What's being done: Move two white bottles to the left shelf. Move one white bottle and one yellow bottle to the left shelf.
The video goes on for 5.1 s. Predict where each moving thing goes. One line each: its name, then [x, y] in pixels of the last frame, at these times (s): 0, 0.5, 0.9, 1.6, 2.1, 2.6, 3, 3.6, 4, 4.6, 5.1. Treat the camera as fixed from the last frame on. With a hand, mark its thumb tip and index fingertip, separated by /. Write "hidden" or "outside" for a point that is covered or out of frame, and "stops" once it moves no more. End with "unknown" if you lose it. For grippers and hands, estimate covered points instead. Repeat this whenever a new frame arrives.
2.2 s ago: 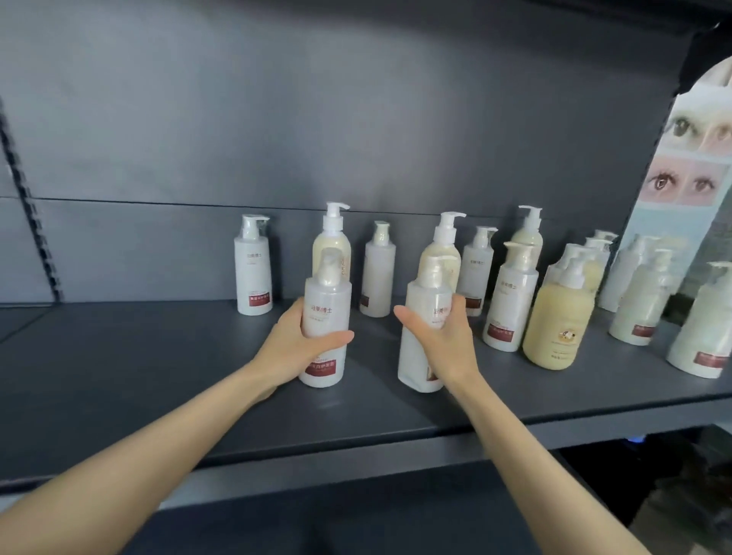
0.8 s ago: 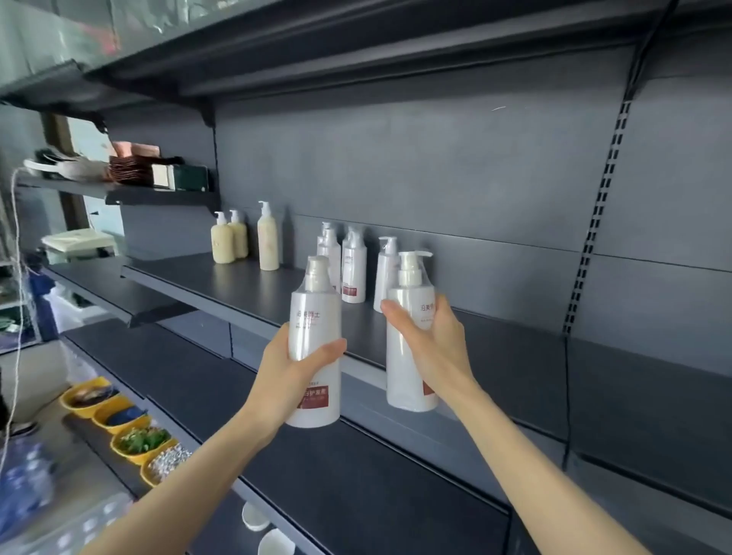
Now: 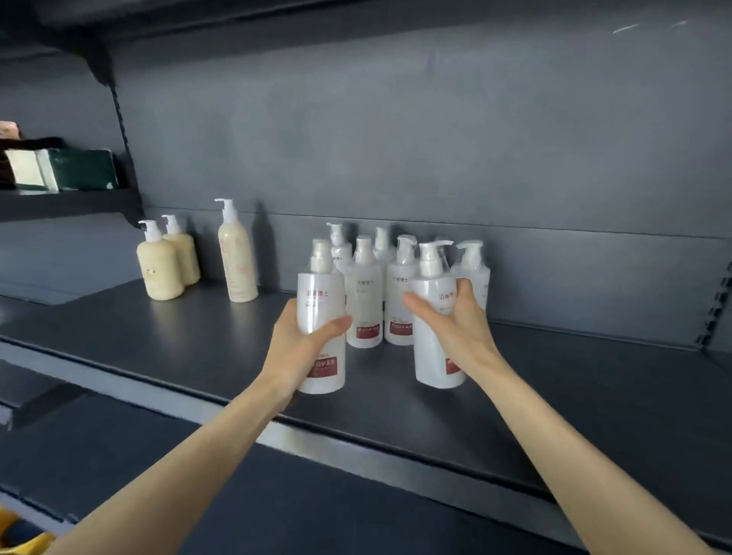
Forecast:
white pump bottle with red label: [321, 324] [316, 300] [319, 296] stops
white pump bottle with red label: [436, 324] [409, 318] [412, 318] [404, 312] stops
left hand: [350, 317]/[328, 299] [341, 307]/[328, 279] [340, 307]/[330, 280] [315, 326]/[300, 330] [529, 354]/[521, 322] outside outside outside outside outside outside
right hand: [406, 293]/[432, 287] [378, 291]/[415, 282] [382, 296]/[415, 280] [390, 322]/[416, 301] [623, 369]/[647, 338] unknown

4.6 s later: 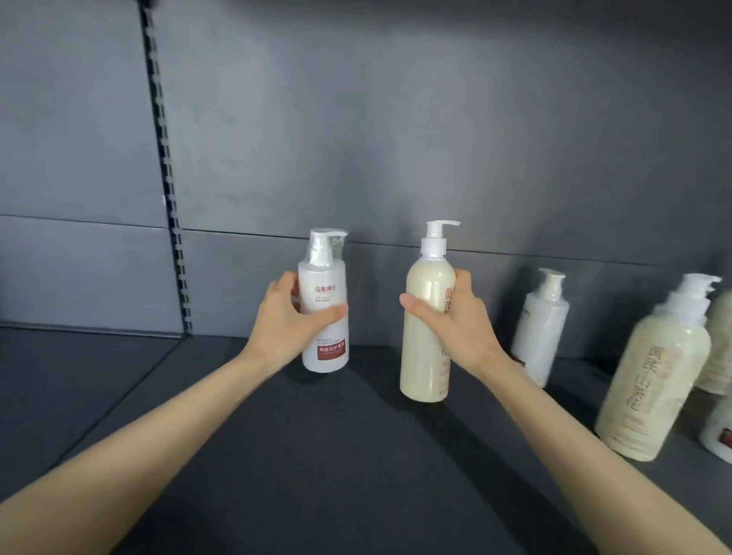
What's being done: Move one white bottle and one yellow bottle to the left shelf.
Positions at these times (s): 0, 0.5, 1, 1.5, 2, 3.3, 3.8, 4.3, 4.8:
white pump bottle with red label: [324, 309] outside outside outside outside stops
tall pale yellow pump bottle: [428, 323] [70, 332] outside outside outside outside outside outside outside
left hand: [344, 306]/[319, 287] outside outside outside outside outside outside outside outside
right hand: [402, 294]/[434, 275] outside/[89, 270] outside outside unknown

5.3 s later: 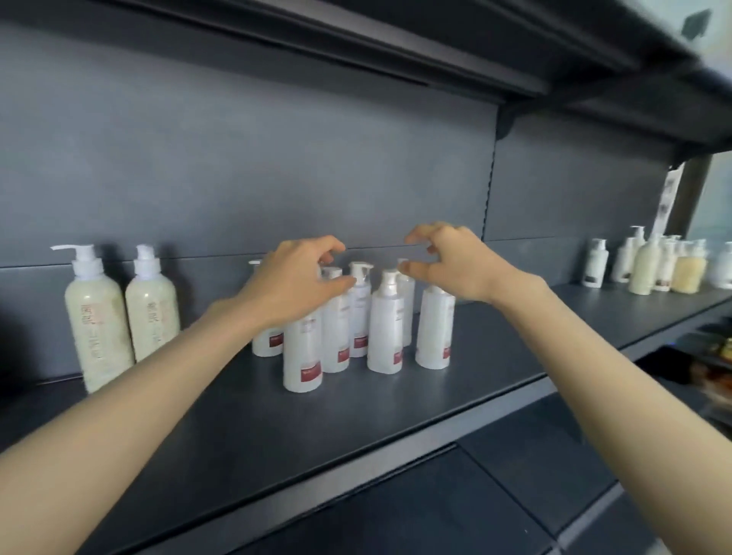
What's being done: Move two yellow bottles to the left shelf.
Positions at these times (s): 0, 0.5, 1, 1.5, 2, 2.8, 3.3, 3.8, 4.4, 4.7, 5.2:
tall pale yellow pump bottle: [646, 266] [646, 266] [646, 266] [646, 266] [646, 266] [649, 265] [659, 266] [697, 271] outside outside outside
short wide yellow pump bottle: [689, 271] [689, 271] [689, 271] [689, 271] [689, 271] [693, 271] [695, 270] [702, 273] [696, 272] [707, 300] [666, 336]
left hand: [358, 276]/[348, 248] [636, 305]/[620, 268] [687, 298]/[676, 270] [726, 288]/[714, 268] [701, 275]/[677, 255] [664, 267]/[640, 261] [666, 270]/[646, 263] [695, 273]/[677, 267] [724, 275]/[711, 272] outside outside
right hand: [398, 261]/[403, 237] [674, 313]/[669, 288] [730, 303]/[730, 286] outside outside/[727, 263] [684, 269]/[692, 259] [688, 267]/[691, 260] [705, 267]/[689, 262] [705, 264]/[683, 258] [726, 292]/[689, 279] [709, 326]/[640, 313]

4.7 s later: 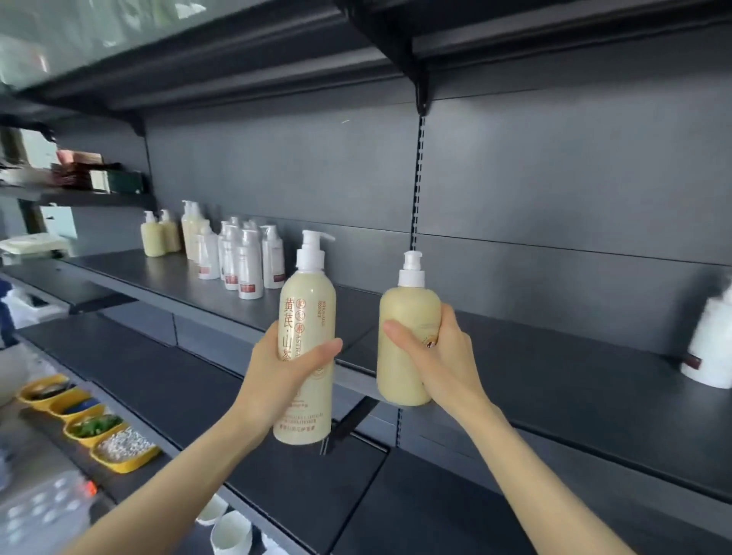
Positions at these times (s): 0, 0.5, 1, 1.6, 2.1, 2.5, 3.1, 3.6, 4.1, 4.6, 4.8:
tall pale yellow pump bottle: [305, 350] [110, 312] [53, 259] [83, 236] [134, 235] [160, 235] stops
short wide yellow pump bottle: [408, 340] [199, 290] [123, 249] [127, 239] [157, 234] [163, 232] [116, 230] [103, 233] [114, 233] stops
left hand: [341, 344]/[323, 330] [132, 301]/[125, 295] [64, 242]/[67, 249] [86, 225]/[96, 229] [133, 225]/[147, 230] [156, 230]/[170, 231] [110, 226]/[125, 229] [101, 240]/[115, 232] [113, 241]/[126, 232] [107, 243]/[111, 245] [110, 235]/[122, 232]
right hand: [384, 322]/[414, 302] [174, 276]/[210, 268] [105, 237]/[133, 236] [114, 230]/[145, 228] [151, 227]/[174, 226] [158, 226]/[181, 225] [115, 222]/[135, 221] [99, 229]/[124, 223] [110, 232]/[132, 223] [118, 243]/[135, 239] [119, 238]/[136, 235]

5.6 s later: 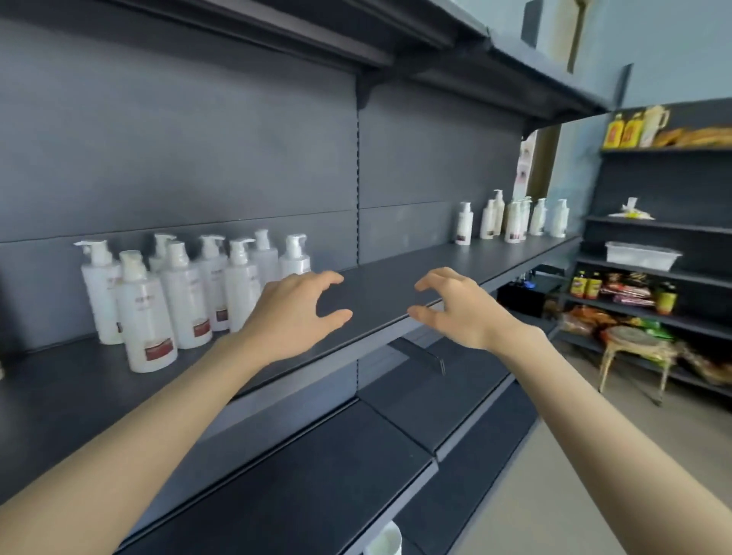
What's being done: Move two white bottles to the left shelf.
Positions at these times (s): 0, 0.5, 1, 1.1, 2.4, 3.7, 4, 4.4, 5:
white pump bottle with red label: [463, 225] [463, 225] [463, 225] [463, 225] [467, 225] [489, 223] [499, 217] [501, 230] [463, 263]
white pump bottle with red label: [515, 224] [515, 224] [515, 224] [515, 224] [512, 225] [510, 225] [509, 216] [505, 217] [461, 240]
left hand: [353, 304]/[345, 271] [479, 263]/[472, 242] [530, 245]/[523, 229] [532, 242]/[524, 227] [475, 221]/[457, 218] [497, 221]/[485, 221] [508, 211]/[495, 216] [507, 220]/[496, 226] [479, 245]/[446, 254]
right hand: [407, 305]/[413, 283] [509, 272]/[514, 258] [551, 244]/[552, 234] [551, 242]/[550, 233] [509, 218]/[513, 209] [511, 217]/[508, 210] [514, 205]/[507, 203] [514, 203]/[506, 203] [473, 224]/[459, 224]

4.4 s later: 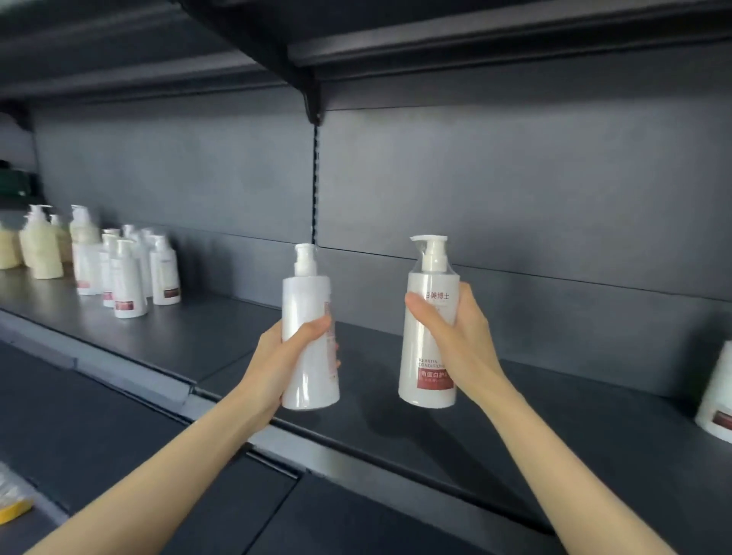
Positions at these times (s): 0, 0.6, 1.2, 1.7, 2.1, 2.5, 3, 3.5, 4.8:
white pump bottle with red label: [309, 336] [78, 314] [168, 285] [203, 276] [212, 276] [211, 274] [209, 275] [209, 275] hidden
white pump bottle with red label: [430, 332] [190, 303] [219, 286] [237, 282] [236, 284] [233, 283] [233, 284] [233, 284] hidden
left hand: [330, 321]/[327, 326] [84, 298]/[102, 297] [176, 274]/[173, 274] [210, 272]/[207, 266] [218, 275]/[214, 267] [213, 276]/[213, 266] [198, 287]/[208, 276] [272, 321]/[296, 296] outside
right hand: [407, 295]/[423, 293] [152, 276]/[183, 274] [196, 266]/[219, 265] [220, 267]/[244, 261] [220, 274]/[245, 265] [217, 274]/[246, 266] [231, 296]/[253, 293] [306, 338]/[344, 322] outside

